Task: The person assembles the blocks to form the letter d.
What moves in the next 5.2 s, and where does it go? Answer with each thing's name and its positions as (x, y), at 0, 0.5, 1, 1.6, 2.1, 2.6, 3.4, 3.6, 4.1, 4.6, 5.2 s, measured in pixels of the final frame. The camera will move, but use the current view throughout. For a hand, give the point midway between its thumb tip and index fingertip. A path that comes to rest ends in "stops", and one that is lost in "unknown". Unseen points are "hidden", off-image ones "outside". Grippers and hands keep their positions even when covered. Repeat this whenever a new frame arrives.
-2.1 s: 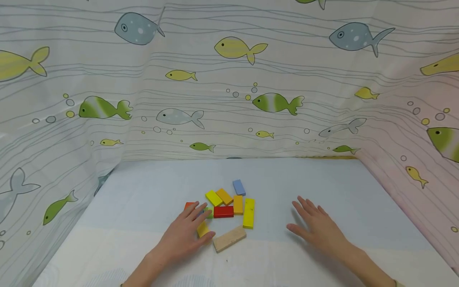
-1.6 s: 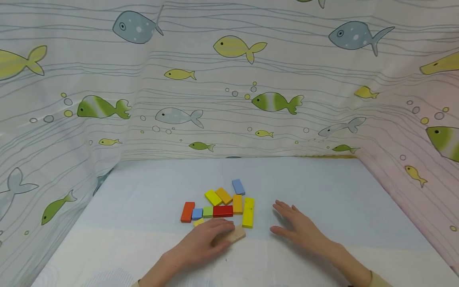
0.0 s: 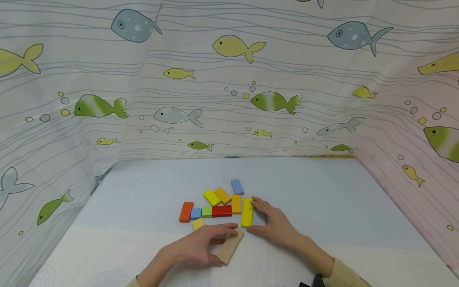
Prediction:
long natural wood block: (231, 246) (236, 249) (243, 251) (260, 252) (273, 252) (282, 250) stops
long bright yellow block: (247, 212) (250, 214) (255, 214) (267, 212) (276, 213) stops
left hand: (228, 250) (234, 250) (241, 252) (258, 254) (271, 253) (281, 254) (279, 250) stops
right hand: (244, 216) (247, 218) (253, 216) (265, 215) (274, 215) (279, 215) (279, 213) (279, 215) (279, 219) (278, 226) (279, 229)

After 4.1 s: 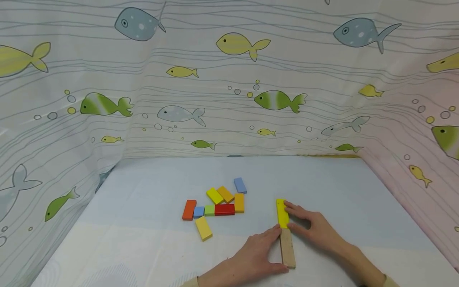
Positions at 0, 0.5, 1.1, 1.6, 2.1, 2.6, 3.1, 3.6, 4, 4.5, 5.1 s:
left hand: (283, 250) (284, 250) (283, 250) (282, 249) (278, 241) (260, 221) (239, 205) stops
right hand: (282, 218) (281, 226) stops

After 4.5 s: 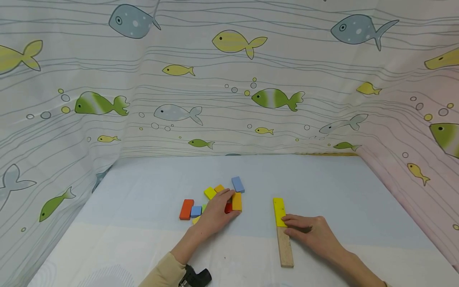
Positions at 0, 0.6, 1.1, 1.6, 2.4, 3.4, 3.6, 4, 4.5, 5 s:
light orange block: (237, 202) (238, 202) (245, 203) (261, 202) (276, 192) stops
left hand: (234, 203) (234, 203) (242, 205) (258, 202) (272, 192) (273, 188) stops

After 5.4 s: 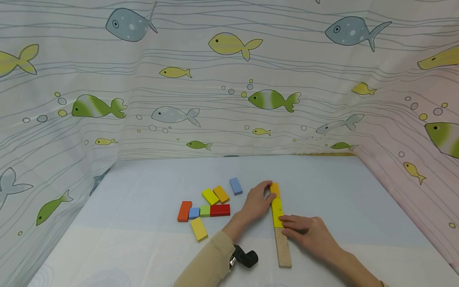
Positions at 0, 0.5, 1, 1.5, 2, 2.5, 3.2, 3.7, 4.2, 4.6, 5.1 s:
left hand: (270, 189) (269, 188) (261, 192) (228, 204) (194, 205) (180, 207) (177, 208) (177, 208) (177, 208) (176, 207) (179, 204)

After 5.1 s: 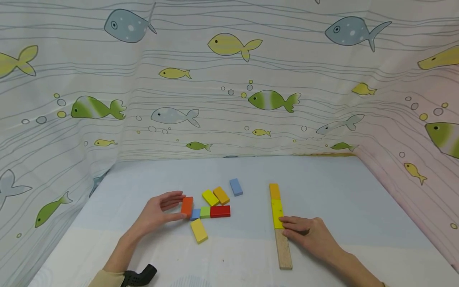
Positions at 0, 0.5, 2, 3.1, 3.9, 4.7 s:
red-orange block: (187, 207) (210, 208) (266, 195) (271, 178) stops
left hand: (179, 205) (203, 206) (262, 192) (265, 175) stops

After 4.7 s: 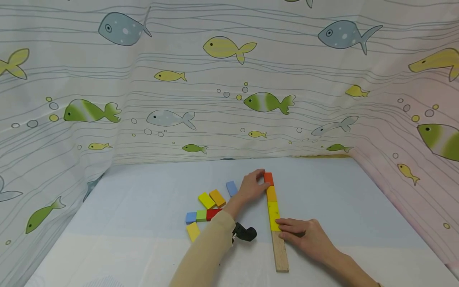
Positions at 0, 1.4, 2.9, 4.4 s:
left hand: (263, 177) (263, 177) (214, 218) (185, 222)

